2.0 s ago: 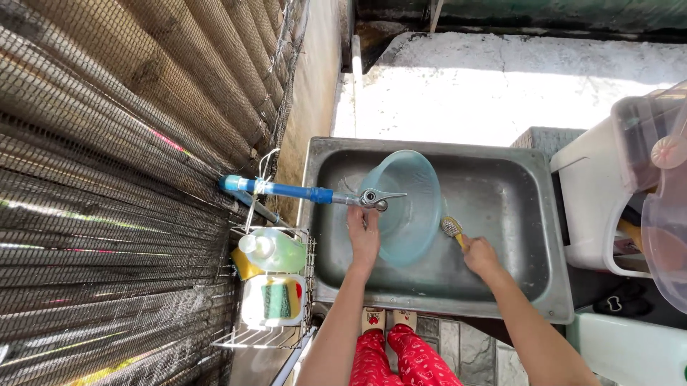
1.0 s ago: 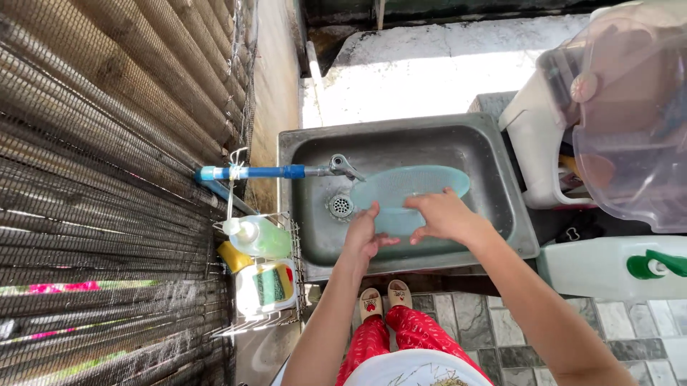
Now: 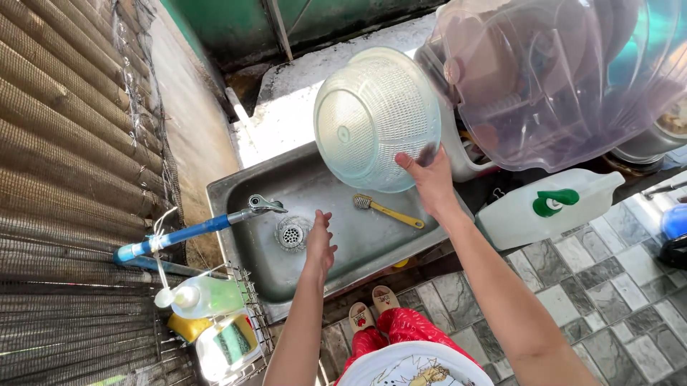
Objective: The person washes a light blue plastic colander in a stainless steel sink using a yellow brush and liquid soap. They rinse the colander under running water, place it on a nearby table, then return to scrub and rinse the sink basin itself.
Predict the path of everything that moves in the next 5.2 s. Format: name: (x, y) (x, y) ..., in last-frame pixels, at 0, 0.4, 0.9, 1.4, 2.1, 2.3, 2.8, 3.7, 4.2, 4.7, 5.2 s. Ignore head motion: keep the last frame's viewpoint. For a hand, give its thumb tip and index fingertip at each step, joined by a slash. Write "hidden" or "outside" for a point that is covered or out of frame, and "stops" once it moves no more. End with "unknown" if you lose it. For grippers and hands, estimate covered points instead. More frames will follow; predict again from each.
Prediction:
light blue plastic colander: (378, 120) (369, 163) (362, 162) (356, 171) (682, 310) outside outside outside (592, 252) (584, 243) (540, 220)
left hand: (317, 211)/(330, 214) (345, 217)/(339, 218) (346, 217)/(343, 212) (283, 217)/(278, 214) (533, 253)/(542, 242) (615, 282)/(646, 278) (606, 252)/(632, 250) (630, 222)/(642, 212) (603, 251)/(593, 253) (558, 252)/(556, 254) (515, 230)/(512, 228)
right hand: (382, 153)/(405, 130) (393, 160)/(400, 169) (391, 190)/(398, 181) (381, 213)/(385, 211) outside outside outside outside (592, 282)/(591, 281) (573, 278)/(577, 276) (589, 281)/(584, 278)

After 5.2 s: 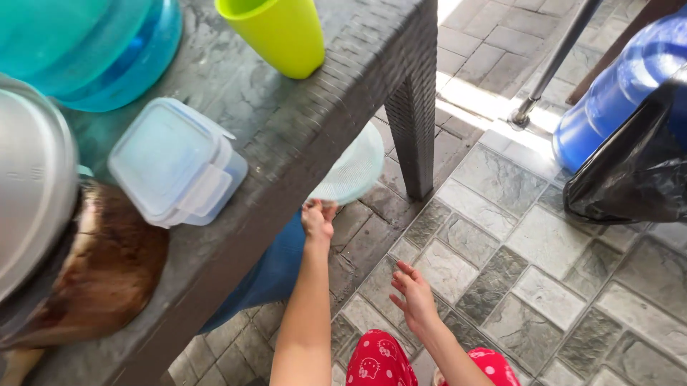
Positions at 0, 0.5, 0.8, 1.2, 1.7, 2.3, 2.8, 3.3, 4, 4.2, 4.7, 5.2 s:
light blue plastic colander: (349, 166) (330, 159) (335, 163) (340, 165) (332, 183) hidden hidden hidden hidden hidden hidden hidden
left hand: (320, 198)/(314, 198) (305, 184)/(312, 179) (309, 182)/(310, 178) (316, 186)/(317, 186) (354, 219)/(353, 220) (329, 250)/(322, 251) outside outside outside outside outside outside
right hand: (398, 273)/(398, 264) (431, 269)/(430, 259) (426, 272)/(425, 262) (415, 267)/(414, 258) (393, 271)/(394, 265) (337, 271)/(327, 265) outside (236, 311)/(215, 284) outside outside outside (116, 70)/outside

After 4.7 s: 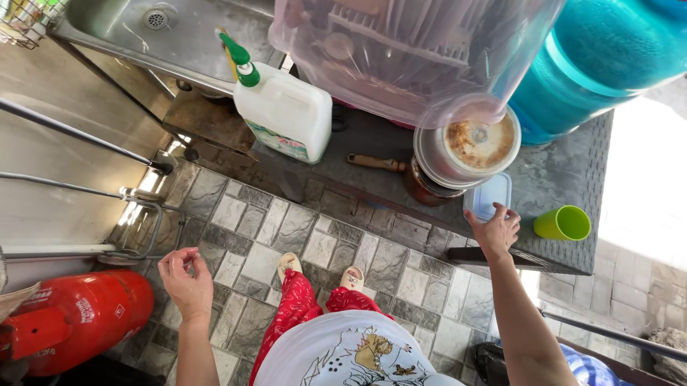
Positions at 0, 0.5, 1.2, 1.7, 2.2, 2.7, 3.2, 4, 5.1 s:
yellow scrub brush: (230, 58) (230, 58) (230, 58) (230, 58) (230, 58) (230, 58) (230, 58) (230, 58) (226, 26)
left hand: (194, 258)/(195, 252) (120, 247)/(120, 242) (54, 153)/(48, 149) (48, 51)/(44, 45) outside outside outside outside (225, 26)/(227, 21)
right hand: (467, 213)/(494, 206) (440, 209)/(477, 204) (190, 131)/(186, 125) (158, 29)/(147, 22) (166, 22)/(157, 14) (147, 15)/(140, 9) (135, 12)/(131, 9) outside outside/(228, 14)

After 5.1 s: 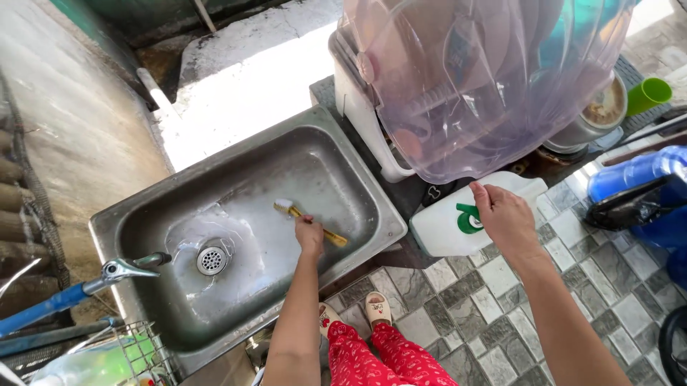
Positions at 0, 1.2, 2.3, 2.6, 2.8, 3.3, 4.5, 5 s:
yellow scrub brush: (311, 223) (404, 270) (419, 269) (426, 263) (428, 260) (428, 259) (357, 256) (346, 217)
left hand: (315, 223)/(312, 218) (409, 256)/(412, 249) (414, 243)/(435, 251) (421, 236)/(440, 250) (424, 234)/(441, 250) (425, 233)/(442, 249) (341, 240)/(355, 240) (270, 292)/(276, 283)
right hand: (472, 185)/(475, 203) (463, 166)/(462, 184) (461, 169)/(464, 184) (460, 168)/(465, 184) (459, 167)/(465, 183) (454, 167)/(463, 181) (364, 277)/(368, 268) (348, 233)/(349, 217)

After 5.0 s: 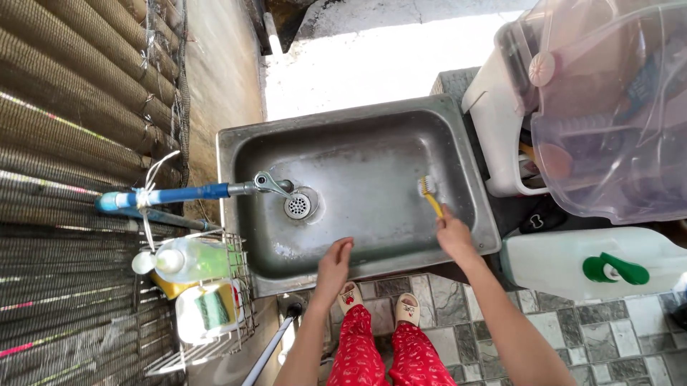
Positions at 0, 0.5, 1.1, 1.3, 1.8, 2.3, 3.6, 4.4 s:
yellow scrub brush: (437, 208) (437, 199) (428, 198) (428, 198) (436, 186) (381, 171) (385, 164) (357, 186)
chrome faucet lever: (270, 184) (270, 182) (270, 184) (270, 184) (270, 184) (270, 184) (293, 178) (287, 176)
left hand: (349, 245)/(354, 240) (297, 201)/(285, 175) (282, 201)/(288, 202) (288, 193)/(288, 191) (374, 145)/(380, 136) (294, 219)/(297, 213) (312, 188)/(307, 174) (315, 191)/(298, 166)
right hand: (435, 223)/(438, 208) (436, 213)/(442, 201) (428, 211)/(434, 202) (430, 210)/(434, 200) (436, 201)/(439, 190) (393, 192)/(389, 172) (391, 182)/(390, 172) (367, 197)/(358, 184)

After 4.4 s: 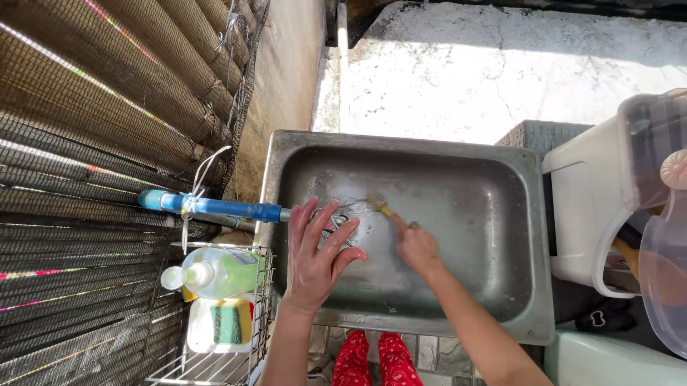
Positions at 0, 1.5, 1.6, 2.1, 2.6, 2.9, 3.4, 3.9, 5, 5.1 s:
yellow scrub brush: (395, 220) (421, 253) (476, 231) (423, 230) (354, 267) (451, 238) (371, 253) (348, 257) (407, 214) (360, 244)
left hand: (366, 254)/(355, 220) (369, 231)/(358, 232) (368, 232)/(357, 233) (368, 246)/(352, 226) (333, 235)/(330, 227) (353, 221)/(351, 214) (327, 235)/(330, 228) (348, 219)/(346, 216) stops
right hand: (403, 235)/(396, 218) (432, 277)/(430, 276) (470, 255)/(468, 254) (433, 255)/(431, 249) (367, 274)/(355, 264) (463, 248)/(446, 240) (384, 257)/(366, 254) (349, 268)/(338, 266) (420, 240)/(410, 221) (387, 260)/(367, 240)

